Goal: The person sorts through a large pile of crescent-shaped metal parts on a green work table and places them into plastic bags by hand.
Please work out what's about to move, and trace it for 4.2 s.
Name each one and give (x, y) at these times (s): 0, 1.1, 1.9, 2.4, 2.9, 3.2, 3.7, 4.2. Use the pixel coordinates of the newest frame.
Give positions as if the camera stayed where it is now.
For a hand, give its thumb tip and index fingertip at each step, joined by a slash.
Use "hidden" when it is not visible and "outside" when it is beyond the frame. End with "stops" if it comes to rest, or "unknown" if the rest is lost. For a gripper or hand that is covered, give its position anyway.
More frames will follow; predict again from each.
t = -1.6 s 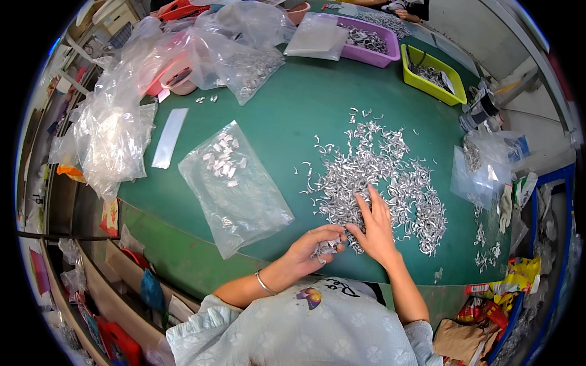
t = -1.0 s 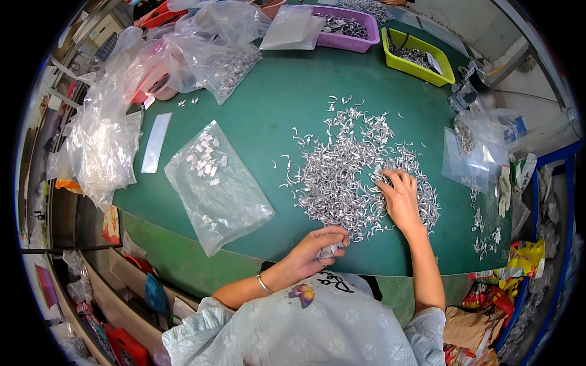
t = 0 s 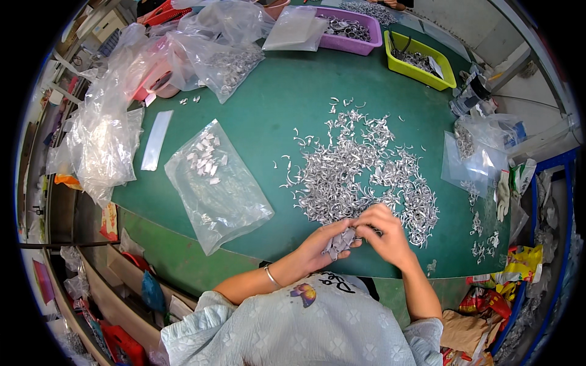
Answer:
handful of flat silver metal pieces: (341, 242) (336, 245) (335, 242) (337, 242) (333, 257) stops
left hand: (347, 223)/(359, 223) (346, 227)/(353, 230) (343, 224)/(353, 224) (343, 222)/(353, 225) (344, 240)/(351, 249) (336, 226)/(349, 249) (341, 239)/(355, 248) (340, 239)/(353, 247)
right hand: (362, 225)/(361, 221) (385, 177)/(382, 167) (373, 208)/(374, 198) (350, 233)/(351, 224) (350, 224)/(346, 207) (374, 214)/(372, 202) (373, 187)/(372, 173) (349, 183)/(349, 164)

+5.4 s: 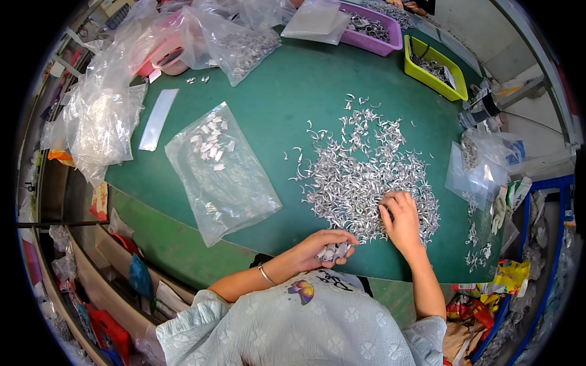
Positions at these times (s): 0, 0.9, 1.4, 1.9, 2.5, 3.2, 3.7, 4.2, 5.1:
handful of flat silver metal pieces: (333, 252) (334, 252) (334, 251) (334, 251) (333, 250) (333, 250) (333, 250) (336, 238) (338, 238)
left hand: (346, 236)/(357, 243) (347, 236)/(357, 242) (346, 235)/(355, 242) (346, 235)/(356, 242) (343, 234)/(353, 240) (342, 233)/(353, 239) (343, 232)/(353, 238) (341, 214)/(355, 224) (345, 217)/(355, 232)
right hand: (382, 207)/(384, 203) (367, 185)/(374, 175) (365, 182)/(374, 176) (365, 181)/(374, 169) (370, 172)/(366, 168) (367, 171)/(367, 162) (364, 162)/(367, 158) (357, 198)/(355, 201) (368, 179)/(373, 172)

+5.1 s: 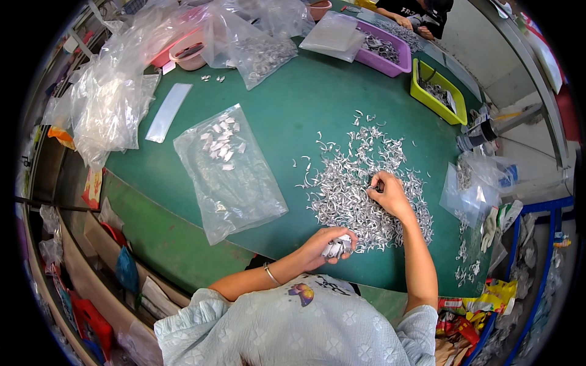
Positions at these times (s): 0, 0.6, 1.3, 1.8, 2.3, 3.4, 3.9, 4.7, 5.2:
handful of flat silver metal pieces: (338, 246) (332, 236) (265, 242) hidden hidden hidden hidden hidden hidden
pile of crescent-shaped metal parts: (366, 188) (366, 188) (366, 188) (366, 188) (366, 188) (375, 192) (375, 180) (378, 192) (375, 192)
small flat silver metal piece: hidden hidden hidden hidden hidden hidden hidden (355, 177) (314, 211)
left hand: (346, 226)/(354, 241) (332, 214)/(347, 221) (257, 221)/(273, 220) (208, 155)/(210, 146) (220, 240)/(207, 233) (361, 234)/(377, 221) (371, 203)/(382, 191) (351, 182)/(356, 172) (352, 181)/(358, 169)
right hand: (368, 193)/(374, 187) (347, 226)/(346, 220) (280, 200)/(276, 196) (280, 195)/(278, 192) (284, 229)/(279, 211) (373, 249)/(390, 228) (398, 209)/(412, 193) (374, 253)/(380, 237) (401, 242)/(408, 236)

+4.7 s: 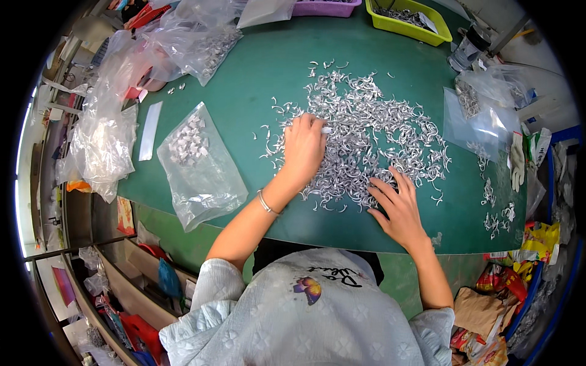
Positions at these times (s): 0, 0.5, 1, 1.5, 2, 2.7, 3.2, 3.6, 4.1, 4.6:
small flat silver metal piece: (326, 130) (287, 178) (251, 226) hidden hidden hidden hidden hidden hidden hidden
left hand: (323, 136)/(324, 125) (320, 135)/(321, 120) (244, 225)/(247, 214) (189, 188)/(182, 181) (266, 230)/(268, 220) (299, 265)/(298, 258) (296, 258)/(296, 256) (303, 256)/(302, 254) (317, 248)/(317, 239) (358, 196)/(364, 169)
right hand: (371, 210)/(371, 191) (402, 192)/(408, 184) (383, 205)/(388, 184) (405, 216)/(403, 210) (373, 283)/(380, 283) (366, 290)/(370, 288) (365, 288)/(370, 291) (368, 305)/(374, 306) (356, 295)/(358, 295) (365, 294)/(369, 297)

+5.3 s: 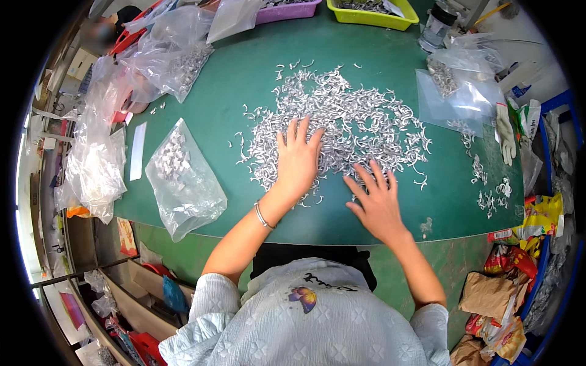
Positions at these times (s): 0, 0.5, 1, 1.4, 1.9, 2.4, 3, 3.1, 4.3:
left hand: (319, 147)/(322, 131) (311, 190)/(326, 174) (306, 162)/(316, 150) (333, 161)/(335, 154) (325, 173)/(334, 169) (353, 138)/(361, 138) (349, 173)/(364, 177) (347, 191)/(358, 186) (369, 174)/(371, 166)
right hand: (353, 203)/(349, 176) (380, 161)/(376, 144) (372, 155)/(373, 150) (367, 153)/(366, 146) (374, 153)/(373, 151) (411, 130)/(410, 128) (367, 181)/(364, 175) (384, 167)/(383, 160) (410, 175)/(414, 171)

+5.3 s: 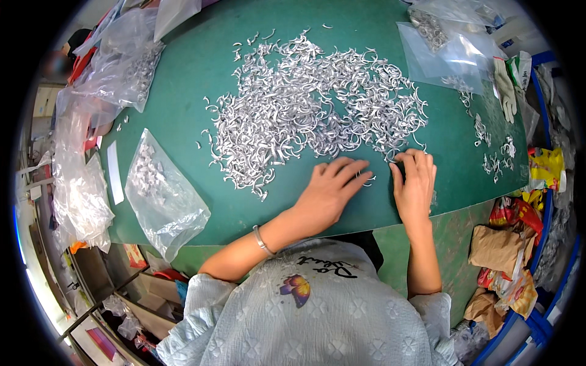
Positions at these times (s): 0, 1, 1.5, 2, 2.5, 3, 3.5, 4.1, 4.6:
small bunch of thin curved metal parts: (366, 179) (353, 190) (353, 190) (353, 190) (353, 190) (353, 190) (353, 190) (356, 194) hidden
left hand: (345, 192)/(363, 178) (363, 142)/(368, 129) (361, 151)/(371, 138) (357, 149)/(365, 139) (350, 153)/(364, 142) (371, 137)/(377, 130) (352, 147)/(363, 138) (354, 214)/(370, 201) (384, 176)/(387, 168)
right hand: (395, 167)/(400, 160) (396, 156)/(400, 152) (404, 162)/(411, 160) (375, 184)/(379, 181) (376, 182)/(380, 178) (391, 173)/(395, 172) (414, 157)/(416, 150) (414, 176)/(421, 171) (416, 177)/(420, 173)

